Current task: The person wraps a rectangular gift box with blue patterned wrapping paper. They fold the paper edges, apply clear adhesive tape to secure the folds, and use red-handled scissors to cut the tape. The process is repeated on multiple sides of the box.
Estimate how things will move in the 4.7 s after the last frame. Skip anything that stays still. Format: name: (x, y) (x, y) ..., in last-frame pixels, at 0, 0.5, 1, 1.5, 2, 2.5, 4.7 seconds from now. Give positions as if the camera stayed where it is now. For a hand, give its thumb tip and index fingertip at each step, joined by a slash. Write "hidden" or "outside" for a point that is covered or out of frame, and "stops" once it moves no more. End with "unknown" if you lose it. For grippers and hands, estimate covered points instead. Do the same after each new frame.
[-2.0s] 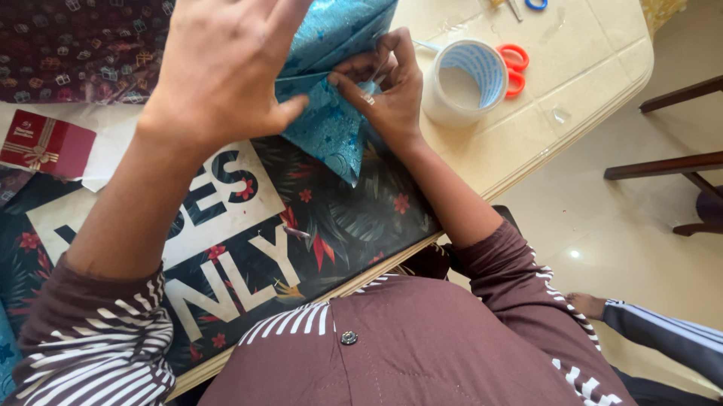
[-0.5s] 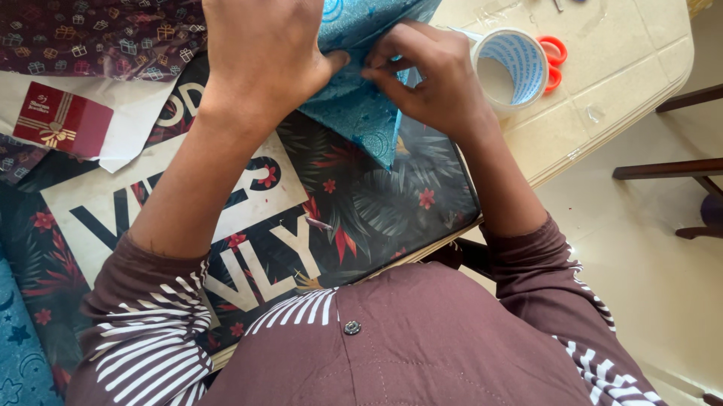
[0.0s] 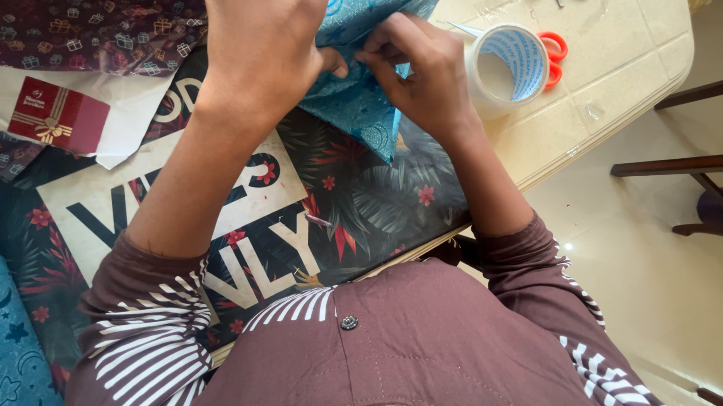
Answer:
gift box in blue patterned wrapping paper: (352, 25) (353, 21) (357, 16) (357, 6) (357, 13) (356, 10) (352, 23)
left hand: (336, 58)/(316, 2) (339, 49)/outside (343, 58)/outside (338, 47)/outside (339, 42)/outside (343, 43)/outside (348, 26)/outside
right hand: (364, 49)/(377, 44) (355, 50)/(376, 39) (352, 46)/(405, 5) (368, 22)/(419, 8) (356, 54)/(411, 10) unknown

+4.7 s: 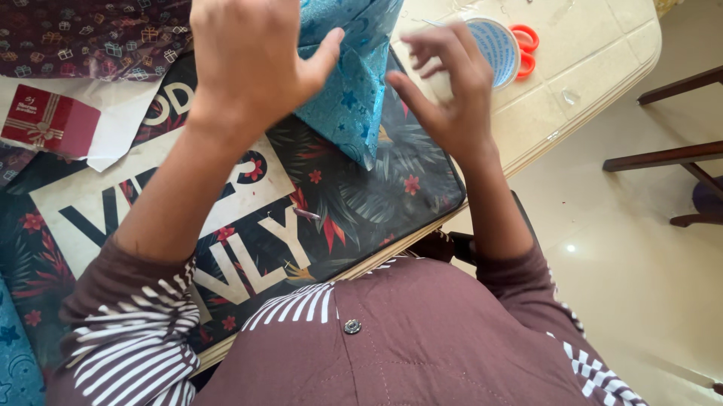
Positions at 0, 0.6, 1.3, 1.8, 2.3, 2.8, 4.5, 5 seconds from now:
gift box in blue patterned wrapping paper: (333, 25) (303, 42) (302, 47) (303, 43) (310, 45) (306, 43) (342, 18) (344, 23)
left hand: (329, 28)/outside (333, 160)/(348, 137) (349, 160)/(354, 141) (348, 161)/(354, 143) (359, 170)/(358, 141) (354, 153)/(353, 96) (320, 31)/(298, 4) (309, 22)/(292, 3)
right hand: (388, 79)/(411, 46) (370, 187)/(362, 168) (370, 185)/(373, 158) (373, 182)/(371, 163) (373, 167)/(373, 159) (364, 127)/(365, 120) (361, 40)/outside unknown

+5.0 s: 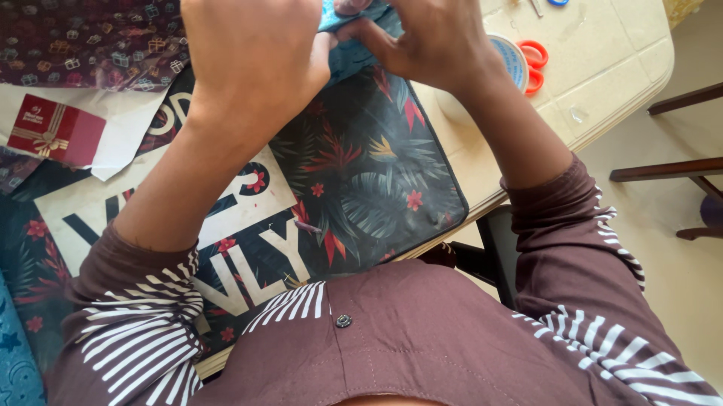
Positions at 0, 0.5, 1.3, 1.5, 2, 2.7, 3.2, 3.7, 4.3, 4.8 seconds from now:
gift box in blue patterned wrapping paper: (345, 32) (358, 26) (363, 17) outside outside outside (353, 10) outside outside outside
roll of clear adhesive tape: (491, 77) (491, 77) (484, 68) (486, 43) (399, 33) (389, 104) (344, 142) (375, 99) (421, 10) (418, 24)
left hand: (311, 32)/(295, 14) (322, 39)/(301, 14) (330, 35)/outside (332, 36)/outside (337, 40)/outside (344, 41)/outside (334, 28)/(329, 0) (338, 39)/outside (337, 10)/outside (341, 20)/(367, 14)

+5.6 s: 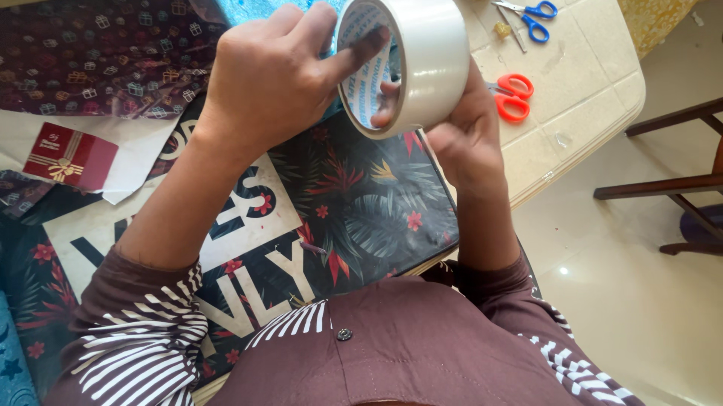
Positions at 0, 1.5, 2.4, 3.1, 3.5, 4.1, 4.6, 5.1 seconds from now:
gift box in blue patterned wrapping paper: (305, 11) (341, 21) (349, 21) (338, 30) (338, 28) (334, 31) (339, 29) (333, 21)
roll of clear adhesive tape: (403, 64) (403, 78) (397, 89) (403, 75) (403, 76) (402, 71) (403, 78) (398, 74)
left hand: (334, 57)/(366, 44) (329, 63)/(334, 60) (334, 60)/(335, 62) (335, 48)/(352, 45) stops
right hand: (432, 122)/(427, 52) (450, 99)/(407, 84) (423, 102)/(399, 93) (441, 103)/(404, 84) (452, 74)/(409, 69) (402, 152)/(399, 86) (426, 138)/(410, 84) (409, 148)/(391, 108)

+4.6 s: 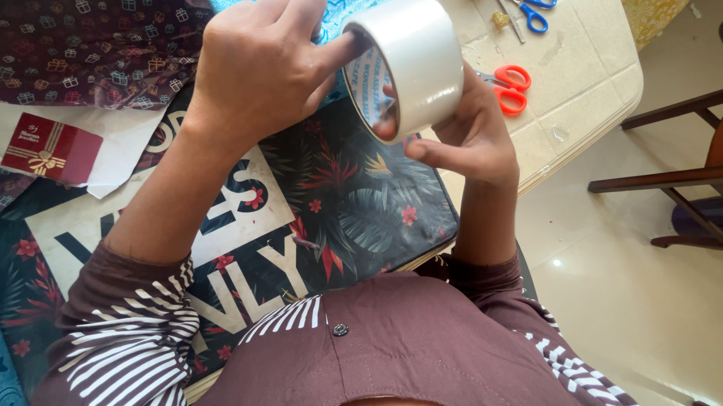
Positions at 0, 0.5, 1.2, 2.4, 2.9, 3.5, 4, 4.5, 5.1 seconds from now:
gift box in blue patterned wrapping paper: (336, 16) (330, 7) (339, 4) (340, 5) outside outside (339, 3) stops
roll of clear adhesive tape: (402, 69) (397, 64) (398, 76) (401, 74) (398, 83) (406, 76) (415, 68) (403, 69) (407, 67)
left hand: (329, 42)/(346, 33) (329, 51)/(349, 29) (330, 49)/(342, 45) (330, 49)/(341, 45) (334, 49)/(325, 56) (347, 50)/(345, 43) (333, 42)/(360, 32) (337, 40)/(363, 25) (343, 36)/(354, 27)
right hand: (425, 131)/(409, 75) (408, 141)/(390, 100) (420, 131)/(401, 75) (410, 141)/(407, 87) (406, 145)/(393, 93) (461, 113)/(404, 86) (421, 137)/(416, 83) (466, 92)/(400, 91) (447, 103)/(424, 59)

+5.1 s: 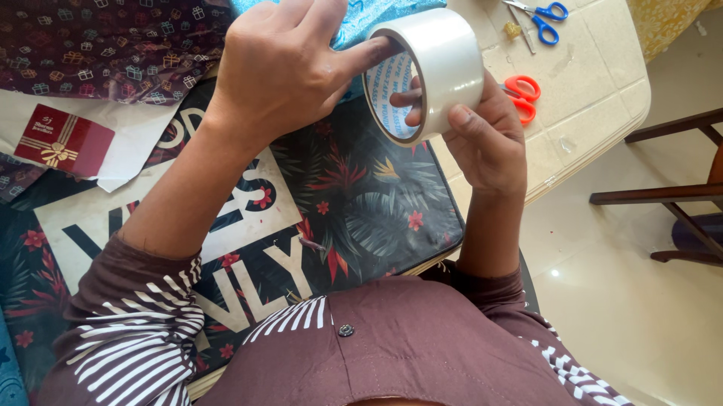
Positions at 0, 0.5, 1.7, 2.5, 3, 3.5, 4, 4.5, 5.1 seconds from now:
gift box in blue patterned wrapping paper: (359, 16) (352, 16) (347, 25) (349, 24) (353, 16) (353, 14) (355, 19) (349, 21) (348, 25)
left hand: (363, 44)/(373, 36) (342, 42)/(385, 32) (342, 39)/(372, 30) (351, 38)/(378, 29) (336, 35)/(380, 27) (338, 42)/(391, 25) (339, 39)/(383, 28) (346, 39)/(371, 30) (341, 39)/(372, 28)
right hand: (460, 112)/(439, 69) (488, 100)/(432, 73) (491, 98)/(436, 71) (478, 102)/(445, 69) (476, 119)/(444, 72) (460, 118)/(448, 74) (454, 121)/(449, 84) (443, 133)/(444, 73) (421, 140)/(444, 58)

